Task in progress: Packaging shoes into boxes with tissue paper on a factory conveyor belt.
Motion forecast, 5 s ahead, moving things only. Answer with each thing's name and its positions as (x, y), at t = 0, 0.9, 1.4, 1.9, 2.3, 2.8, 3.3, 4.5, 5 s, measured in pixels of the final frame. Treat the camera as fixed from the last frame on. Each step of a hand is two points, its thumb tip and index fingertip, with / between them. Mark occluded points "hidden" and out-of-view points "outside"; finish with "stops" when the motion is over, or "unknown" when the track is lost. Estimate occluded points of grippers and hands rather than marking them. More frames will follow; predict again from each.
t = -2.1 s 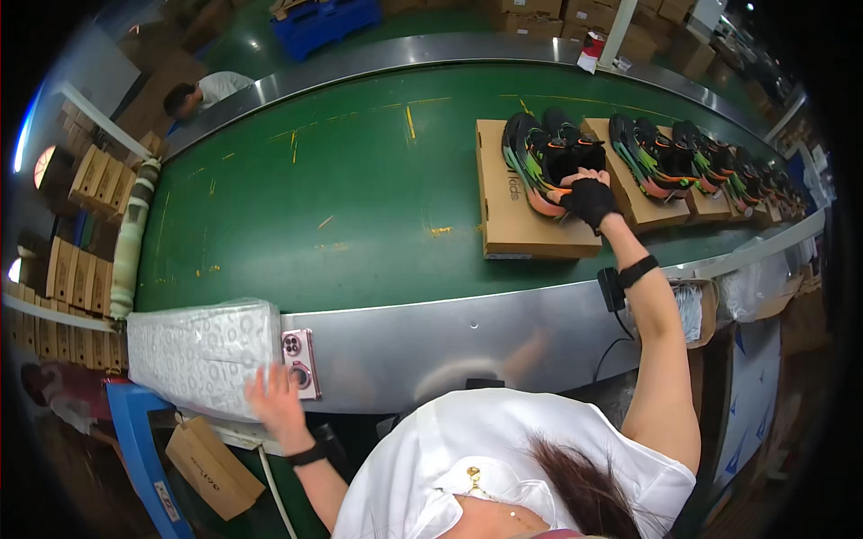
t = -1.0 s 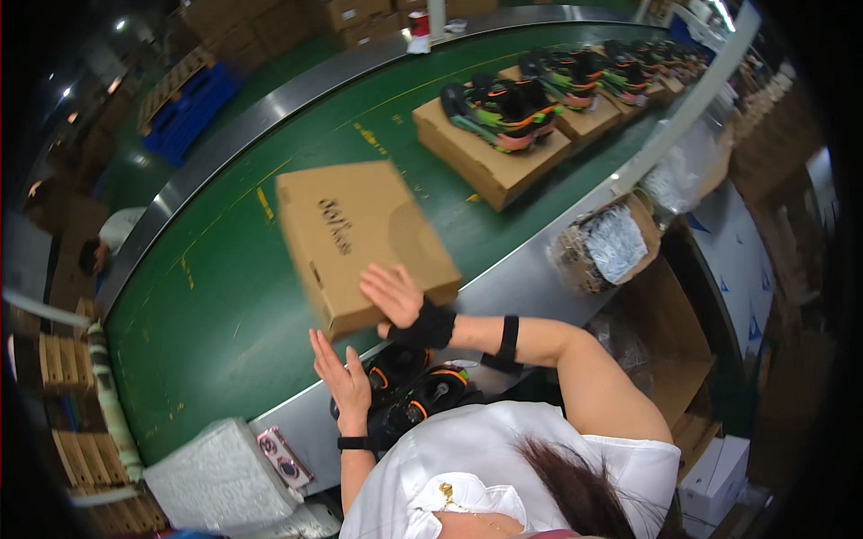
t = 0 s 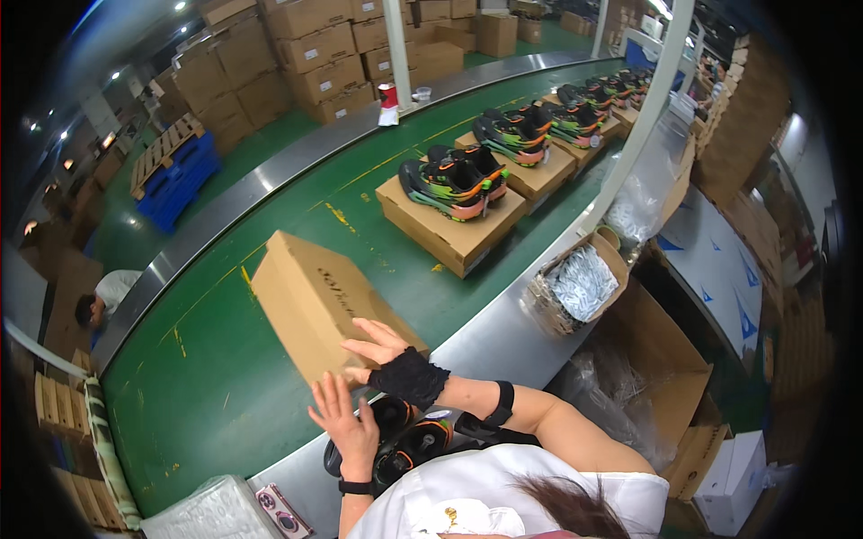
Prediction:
brown 361 kids shoebox: (328, 307) (344, 319) (346, 322) (341, 326) (341, 327) (349, 321) (231, 364) stops
patterned white tissue paper sheet: hidden hidden hidden (222, 530) (215, 523) (218, 528) (225, 451) (325, 320) (328, 312)
small white desiccant packet: hidden hidden (535, 248) (313, 330) (313, 330) (313, 330) (313, 330) hidden hidden
left hand: (367, 402)/(344, 377) (345, 411)/(338, 413) (241, 480)/(244, 474) (253, 527)/(250, 529) (262, 522)/(241, 526) outside (252, 408)/(244, 393) (255, 418)/(262, 415) (267, 419)/(270, 412)
right hand: (358, 367)/(348, 343) (576, 291)/(578, 289) (543, 245)/(543, 241) (359, 419)/(347, 407) (358, 406)/(353, 401) (370, 394)/(369, 391) (305, 425)/(289, 384) (450, 355)/(448, 339) (430, 468)/(412, 452)

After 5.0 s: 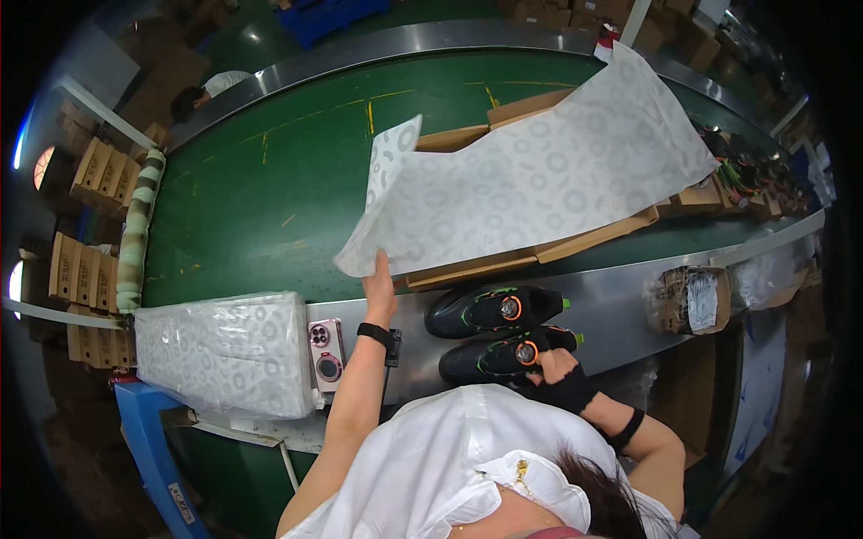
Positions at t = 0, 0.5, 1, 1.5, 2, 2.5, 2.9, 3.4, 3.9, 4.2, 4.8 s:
brown 361 kids shoebox: (512, 260) (512, 260) (512, 260) (512, 260) (512, 260) (512, 260) (512, 260) (470, 166) (400, 198) (398, 193) (222, 359)
black, green and orange sneaker: (506, 358) (487, 221) (435, 224) (430, 220) (441, 258) hidden hidden hidden hidden hidden hidden
black, green and orange sneaker: (495, 311) (495, 311) (495, 311) (495, 311) (495, 311) (499, 310) (459, 251) (423, 193) hidden hidden hidden
patterned white tissue paper sheet: (526, 182) (511, 172) (472, 173) (382, 199) (451, 178) (464, 174) (464, 174) (464, 174) hidden hidden hidden
left hand: (381, 253)/(381, 247) (354, 245)/(353, 237) (340, 247)/(360, 256) (325, 260)/(336, 246) (427, 246)/(420, 249) (495, 341)/(490, 295) (449, 280)/(431, 254) (400, 232)/(407, 235) (372, 264)/(374, 277) (365, 258)/(379, 260) (252, 445)/(254, 406)
right hand: (533, 378)/(535, 354) (534, 218)/(533, 221) (457, 210)/(463, 223) (457, 209)/(456, 217) (480, 200)/(497, 175) (569, 273)/(565, 270) (529, 280)/(521, 274) (502, 259)/(506, 250) (487, 257)/(462, 239) (488, 250)/(459, 231) (469, 278)/(450, 244)

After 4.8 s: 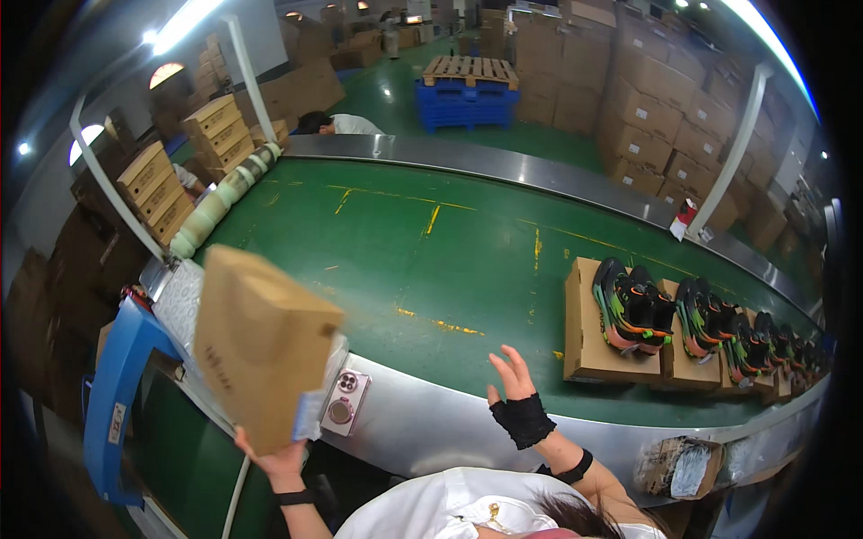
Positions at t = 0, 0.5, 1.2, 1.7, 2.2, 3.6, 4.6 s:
brown 361 kids shoebox: (264, 348) (153, 416) stops
left hand: (241, 427)/(262, 399) (288, 394)/(311, 387) (372, 361)/(385, 360) (321, 336)/(329, 338) (340, 344)/(346, 343) (411, 381)/(400, 377) (461, 472)/(462, 463)
right hand: (498, 389)/(497, 356) (486, 437)/(481, 419) (566, 339)/(564, 336) (381, 424)/(377, 414) (337, 446)/(343, 431) (376, 464)/(370, 457) (374, 451)/(371, 447)

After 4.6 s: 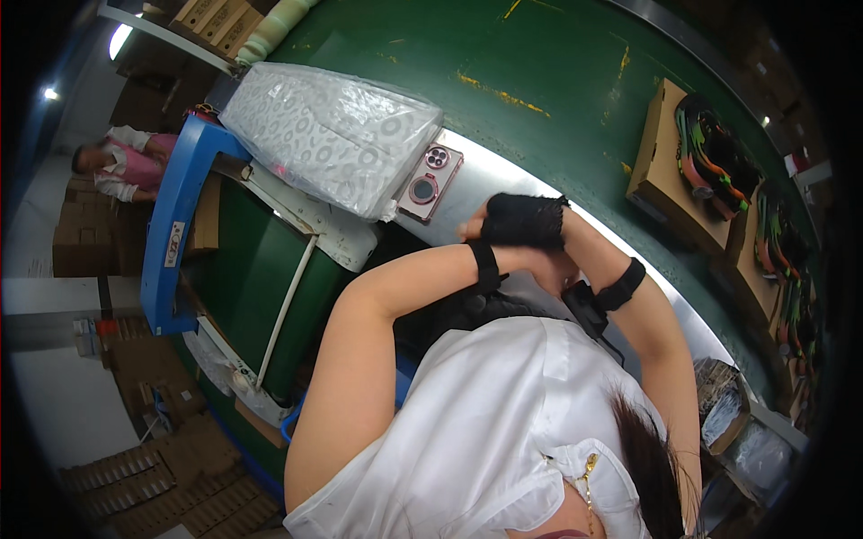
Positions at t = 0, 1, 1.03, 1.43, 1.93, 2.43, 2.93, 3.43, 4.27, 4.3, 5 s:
brown 361 kids shoebox: (674, 175) (674, 175) (674, 175) (674, 175) (674, 175) (674, 175) (671, 147) (648, 159) (639, 153) stops
black, green and orange sneaker: (701, 159) (701, 159) (701, 159) (701, 159) (692, 137) (558, 257) (560, 270) stops
black, green and orange sneaker: (729, 155) (729, 155) (729, 155) (729, 155) (718, 162) (598, 238) (609, 258) (595, 245) stops
small white desiccant packet: hidden hidden hidden hidden hidden hidden hidden hidden (746, 385) (746, 385) (558, 105)
left hand: (560, 297)/(561, 286) (485, 83)/(510, 86) (496, 88)/(525, 93) (553, 184)/(551, 171) (523, 144)/(531, 149) (595, 211)/(595, 193) (611, 220)/(606, 188) (560, 186)/(554, 172) (398, 158)/(403, 161) (392, 158)/(396, 161) (380, 170)/(356, 149)
right hand: (478, 241)/(472, 236) (488, 250)/(471, 231) (487, 251)/(470, 234) (611, 183)/(616, 171) (672, 178)/(688, 174) (573, 291)/(573, 271) (645, 192)/(658, 170) (707, 301)/(702, 299) (725, 388)/(728, 386) (732, 384)/(735, 382) (586, 127)/(584, 125)

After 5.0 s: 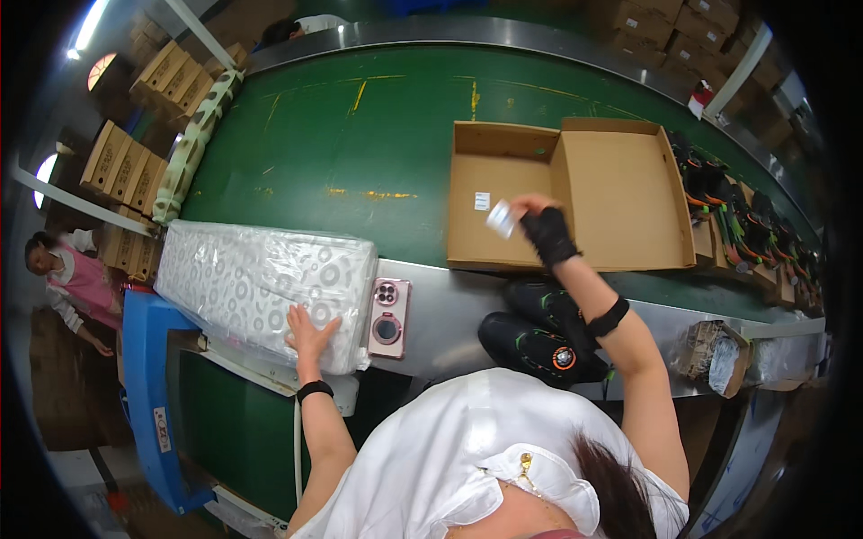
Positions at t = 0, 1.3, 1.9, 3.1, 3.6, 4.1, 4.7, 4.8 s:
black, green and orange sneaker: (533, 350) (533, 350) (533, 350) (536, 355) (510, 250) (481, 224) hidden hidden
black, green and orange sneaker: (550, 309) (550, 309) (550, 309) (550, 309) (550, 309) (550, 309) (553, 301) (539, 287)
patterned white tissue paper sheet: (263, 290) (506, 212) (527, 206) (569, 200) (529, 166) (543, 153) (535, 156) (535, 156)
small white desiccant packet: (502, 218) hidden (445, 310) stops
left hand: (332, 319)/(300, 305) (243, 305)/(258, 278) (85, 241)/(86, 211) (402, 213)/(398, 235) (384, 189)/(381, 179) (454, 181)/(457, 181) (509, 244)/(503, 217) (517, 296)/(525, 248)
right hand: (516, 213)/(512, 210) (635, 207)/(634, 216) (672, 227)/(671, 226) (569, 399)/(577, 385) (565, 297)/(558, 277) (453, 229)/(460, 211) (579, 332)/(580, 288) (566, 318)/(559, 270)

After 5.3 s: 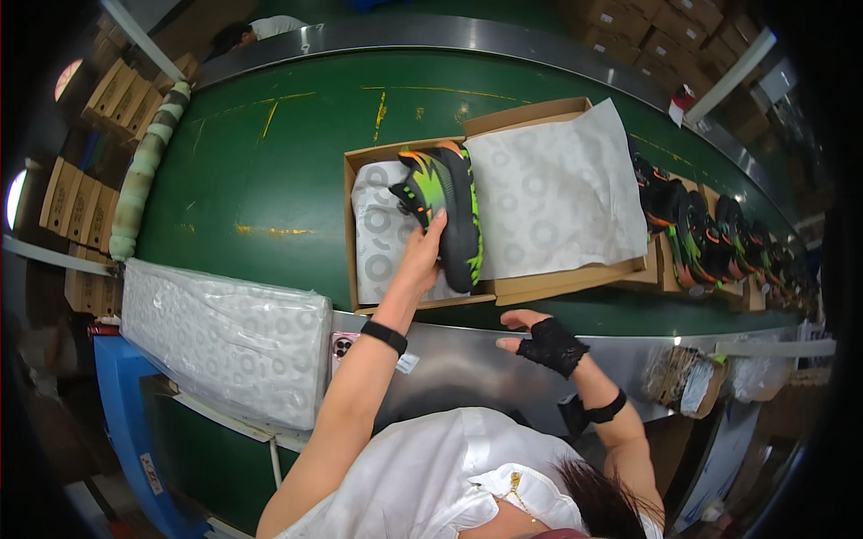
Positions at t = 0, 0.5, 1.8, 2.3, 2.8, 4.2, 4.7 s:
brown 361 kids shoebox: (488, 213) (415, 205) (198, 445) outside outside hidden hidden
brown 361 kids shoebox: (650, 267) (650, 267) (650, 267) (650, 267) (650, 267) (543, 207) (542, 196)
pair of black, green and orange sneakers: (657, 195) (657, 195) (596, 178) (568, 241) (509, 373) (520, 381) (520, 381)
small white desiccant packet: (407, 362) (407, 362) (407, 362) (407, 362) (401, 354) (478, 289) hidden
left hand: (450, 217)/(453, 224) (338, 237)/(353, 241) (210, 474)/(219, 449) (351, 355)/(338, 339) (401, 352)/(395, 349) (407, 292)/(394, 278) (287, 371)/(263, 364)
right hand: (506, 336)/(510, 313) (502, 275)/(496, 246) (620, 195)/(633, 190) (623, 253)/(630, 237) (553, 383)/(554, 376) (660, 296)/(696, 290) (536, 282)/(531, 271)

